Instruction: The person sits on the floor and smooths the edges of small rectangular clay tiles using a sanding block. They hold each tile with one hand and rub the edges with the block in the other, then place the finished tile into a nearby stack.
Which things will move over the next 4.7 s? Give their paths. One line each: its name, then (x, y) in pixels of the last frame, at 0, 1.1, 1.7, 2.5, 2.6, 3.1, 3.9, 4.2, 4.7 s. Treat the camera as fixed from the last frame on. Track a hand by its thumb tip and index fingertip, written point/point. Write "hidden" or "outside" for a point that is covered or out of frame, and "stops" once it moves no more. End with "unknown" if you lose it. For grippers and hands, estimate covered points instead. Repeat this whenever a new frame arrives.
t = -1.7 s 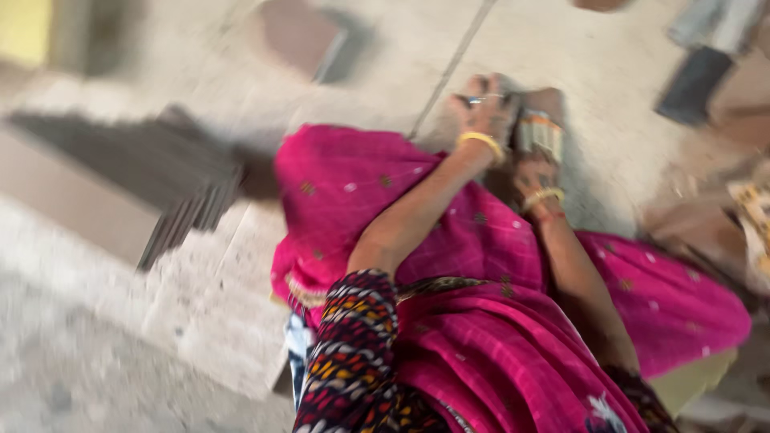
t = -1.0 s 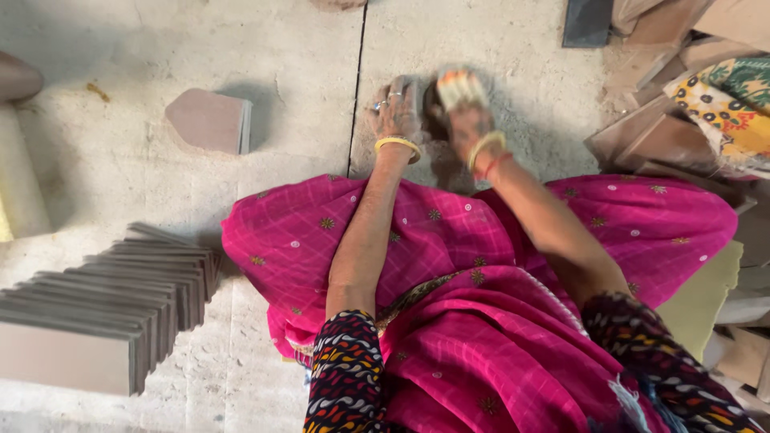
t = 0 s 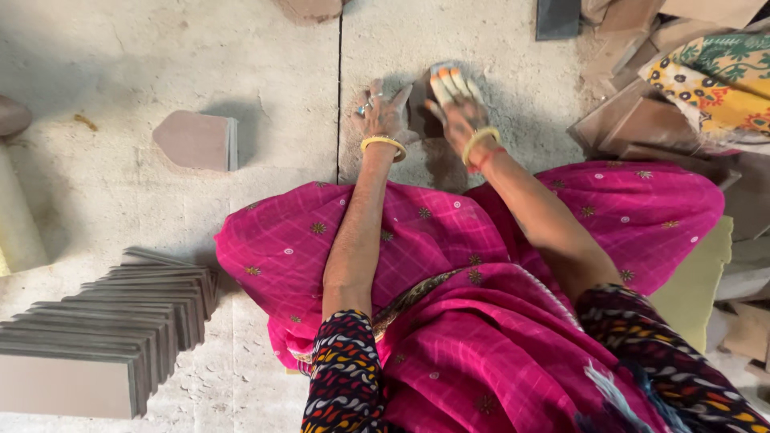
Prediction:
pointed brown clay tile: (443, 99) (435, 95) (427, 89) (429, 94) (432, 94) (427, 96) (428, 93) (430, 93) (430, 87)
blue-grey sanding block: (446, 75) (427, 114) (428, 65) (446, 86) (446, 106) (445, 80) (455, 76) (432, 110) (420, 105)
left hand: (416, 144)/(409, 88) (386, 105)/(385, 66) (410, 135)/(386, 72) (395, 103)/(414, 64) (402, 124)/(408, 70) (414, 148)/(400, 91) (412, 142)/(402, 88) (390, 110)/(384, 69) (411, 138)/(383, 83)
right hand: (449, 118)/(435, 104) (416, 137)/(413, 113) (416, 102)/(418, 75) (427, 110)/(439, 82) (426, 116)/(437, 86) (440, 133)/(439, 117) (435, 114)/(447, 92) (423, 151)/(426, 122) (421, 119)/(410, 102)

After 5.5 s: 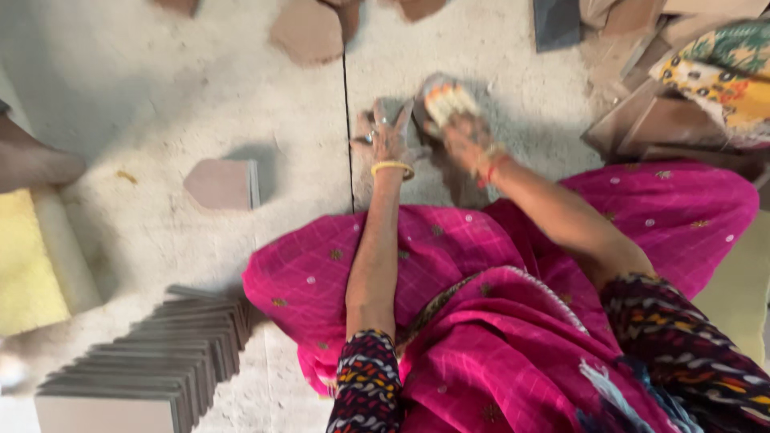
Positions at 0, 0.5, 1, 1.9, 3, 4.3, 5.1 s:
pointed brown clay tile: (438, 106) (435, 106) (440, 106) (443, 97) (439, 104) (444, 103) (427, 119)
blue-grey sanding block: (439, 89) (452, 86) (443, 126) (424, 107) (464, 89) (457, 143) (423, 105)
left hand: (427, 154)/(407, 107) (418, 146)/(409, 106) (407, 134)/(404, 102) (407, 132)/(389, 97) (426, 157)/(397, 109) (433, 122)/(444, 72) (421, 147)/(389, 110)
right hand: (437, 129)/(424, 107) (435, 124)/(447, 95) (427, 153)/(434, 124) (427, 125)/(418, 107) (438, 113)/(452, 81) (469, 174)/(466, 154) (436, 143)/(426, 119)

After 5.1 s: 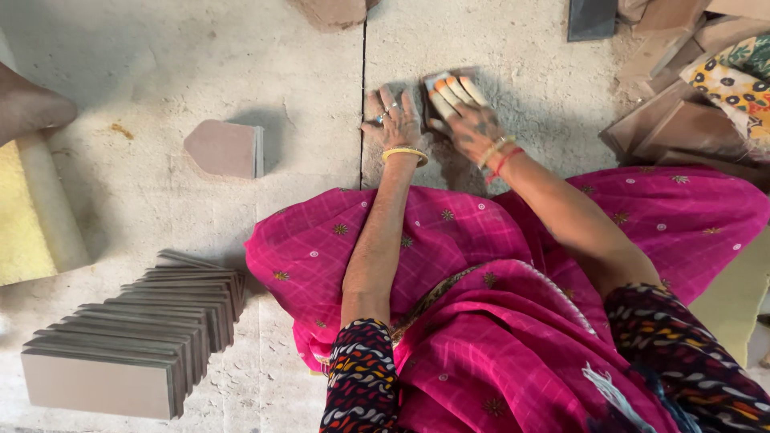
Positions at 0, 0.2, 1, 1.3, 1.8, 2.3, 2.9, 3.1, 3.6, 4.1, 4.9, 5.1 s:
pointed brown clay tile: (440, 101) (450, 91) (439, 91) (445, 94) (441, 96) (442, 98) (442, 88) (447, 87) (445, 96) (445, 96) (442, 111) (443, 102)
blue-grey sanding block: (439, 85) (432, 85) (440, 70) (430, 83) (456, 87) (470, 73) (439, 74) (425, 89) (426, 82) (459, 61) (468, 85) (449, 130)
left hand: (431, 129)/(402, 87) (418, 118)/(401, 87) (431, 142)/(397, 99) (428, 131)/(394, 84) (440, 142)/(408, 79) (427, 126)/(417, 77) (405, 107)/(398, 63) (416, 118)/(401, 67) (396, 103)/(378, 53) (389, 92)/(379, 63) (430, 128)/(422, 82) (410, 97)/(404, 58)
right hand: (448, 126)/(440, 101) (441, 115)/(425, 87) (447, 116)/(434, 102) (439, 124)/(430, 106) (452, 116)/(457, 88) (450, 110)/(460, 81) (442, 120)/(437, 105) (436, 119)/(433, 97) (434, 119)/(435, 93) (453, 119)/(465, 107) (446, 134)/(460, 102) (440, 161)/(443, 130)

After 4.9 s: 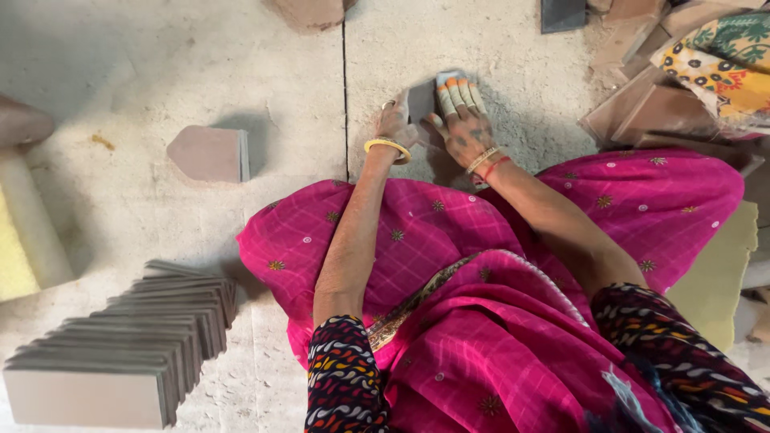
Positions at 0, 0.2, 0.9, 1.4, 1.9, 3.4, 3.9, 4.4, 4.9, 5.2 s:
pointed brown clay tile: (423, 103) (422, 90) (422, 90) (437, 61) (450, 106) (465, 131) (449, 128) (455, 120) (436, 128) (436, 137)
blue-grey sanding block: (449, 82) (434, 127) (417, 119) (450, 107) (441, 115) (409, 116) (417, 93) (439, 105) (433, 107) (443, 108)
left hand: (414, 126)/(404, 82) (393, 96)/(385, 59) (388, 87)/(379, 57) (429, 88)/(410, 34) (403, 80)/(415, 83) (375, 80)/(420, 69) (380, 78)/(422, 69) (378, 81)/(418, 72) (376, 79)/(410, 79) (413, 117)/(390, 97)
right hand: (430, 131)/(442, 99) (426, 158)/(428, 128) (418, 147)/(410, 120) (446, 138)/(452, 112) (432, 144)/(443, 117) (406, 144)/(414, 108) (415, 145)/(422, 134) (423, 131)/(434, 101) (420, 141)/(427, 126) (449, 124)/(444, 110)

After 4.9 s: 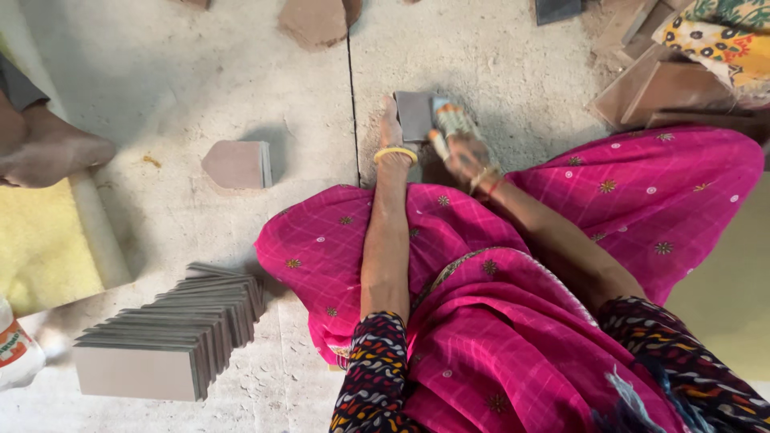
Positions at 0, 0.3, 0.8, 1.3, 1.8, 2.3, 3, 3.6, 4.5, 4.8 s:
pointed brown clay tile: (414, 115) (417, 113) (422, 123) (431, 127) (450, 123) (455, 123) (438, 126) (464, 119) (444, 128) (454, 120)
blue-grey sanding block: (443, 108) (451, 108) (460, 103) (446, 103) (465, 98) (480, 101) (448, 103) (497, 105) (442, 110) (465, 115)
left hand: (384, 87)/(418, 84) (422, 119)/(400, 103) (432, 133)/(428, 120) (427, 136)/(431, 124) (447, 134)/(445, 114) (455, 135)/(454, 121) (445, 141)/(449, 114) (455, 126)/(448, 108) (467, 130)/(471, 115) (469, 133)/(474, 120)
right hand: (432, 142)/(439, 128) (458, 123)/(453, 110) (463, 142)/(467, 116) (444, 150)/(447, 129) (469, 136)/(475, 105) (481, 148)/(486, 124) (452, 146)/(459, 113) (502, 130)/(499, 109) (452, 154)/(448, 125) (470, 158)/(465, 129)

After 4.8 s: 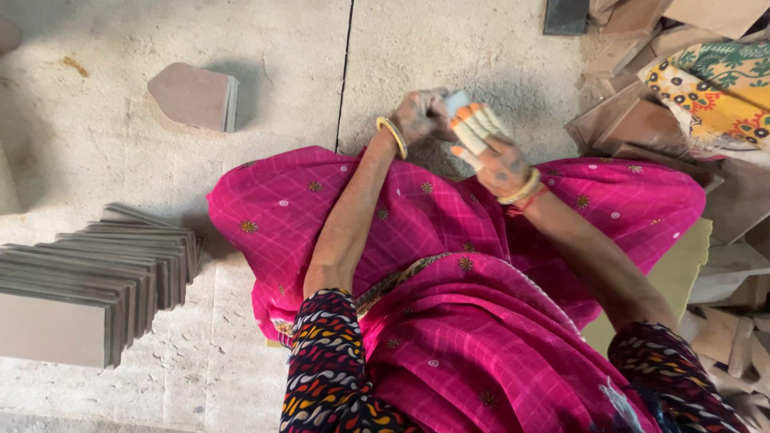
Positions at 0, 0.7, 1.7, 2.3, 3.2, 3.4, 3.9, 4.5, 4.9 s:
pointed brown clay tile: (440, 108) (429, 106) (436, 118) (432, 119) (439, 108) (441, 106) (447, 98) (428, 124) (434, 109)
blue-grey sanding block: (458, 105) (440, 81) (452, 83) (442, 96) (433, 100) (463, 66) (493, 84) (436, 103) (427, 112)
left hand: (451, 126)/(458, 113) (459, 120)/(464, 102) (442, 120)/(447, 101) (446, 122)/(448, 104) (446, 118)/(449, 101) (442, 119)/(446, 96) (457, 110)/(453, 86) (445, 131)/(446, 112) (444, 122)/(447, 104)
right hand: (453, 150)/(455, 119) (437, 129)/(443, 99) (451, 122)/(454, 97) (452, 129)/(452, 112) (444, 137)/(445, 118) (465, 119)/(454, 101) (505, 110)/(499, 83) (446, 147)/(445, 124) (457, 153)/(446, 127)

